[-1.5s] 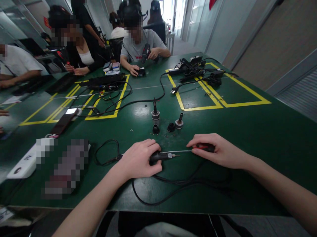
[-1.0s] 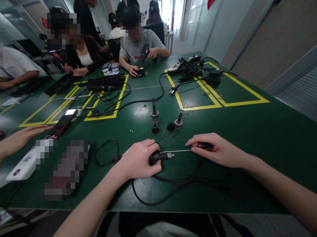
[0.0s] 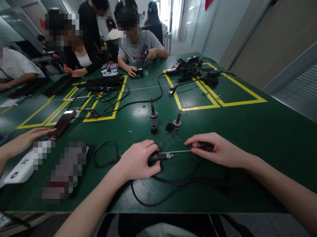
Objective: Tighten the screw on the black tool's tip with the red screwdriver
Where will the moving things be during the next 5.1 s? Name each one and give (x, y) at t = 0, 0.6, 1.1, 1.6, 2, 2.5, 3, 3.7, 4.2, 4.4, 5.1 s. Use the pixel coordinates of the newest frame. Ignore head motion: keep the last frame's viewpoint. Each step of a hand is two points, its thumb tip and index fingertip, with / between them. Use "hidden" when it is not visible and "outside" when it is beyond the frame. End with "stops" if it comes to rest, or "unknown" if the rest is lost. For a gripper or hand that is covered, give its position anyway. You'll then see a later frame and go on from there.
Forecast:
right hand: (189, 150)/(183, 148) (189, 149)/(182, 147) (188, 149)/(184, 150) (188, 147)/(185, 151) (188, 147)/(184, 151) (188, 145)/(185, 151) (187, 143)/(187, 152) (188, 149)/(185, 150) (189, 147)/(182, 148) stops

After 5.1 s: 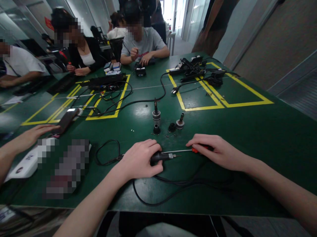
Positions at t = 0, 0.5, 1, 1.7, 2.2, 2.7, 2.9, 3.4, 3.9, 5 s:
right hand: (191, 145)/(186, 150) (190, 142)/(187, 148) (190, 153)/(186, 154) (197, 152)/(195, 153) (192, 151)/(186, 148) (193, 151)/(189, 150) (191, 146)/(188, 151) (190, 145)/(187, 148) (190, 143)/(186, 149) (189, 150)/(184, 149)

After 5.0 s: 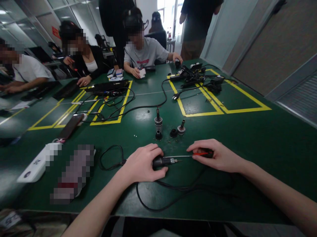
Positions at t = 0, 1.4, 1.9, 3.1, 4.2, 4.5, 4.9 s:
red and black screwdriver: (195, 155) (196, 157) (203, 153) (201, 157) stops
black corded tool: (157, 163) (157, 164) (163, 160) stops
right hand: (191, 156)/(187, 155) (192, 159)/(187, 155) (197, 155)/(193, 151) (199, 155)/(194, 159) (200, 156)/(192, 156) stops

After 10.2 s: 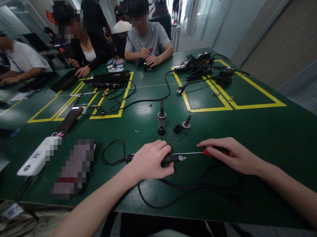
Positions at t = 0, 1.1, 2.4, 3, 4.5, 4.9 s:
right hand: (203, 149)/(195, 149) (204, 150)/(196, 151) (203, 154)/(197, 150) (202, 157)/(198, 154) (203, 156)/(197, 150) (202, 150)/(196, 151)

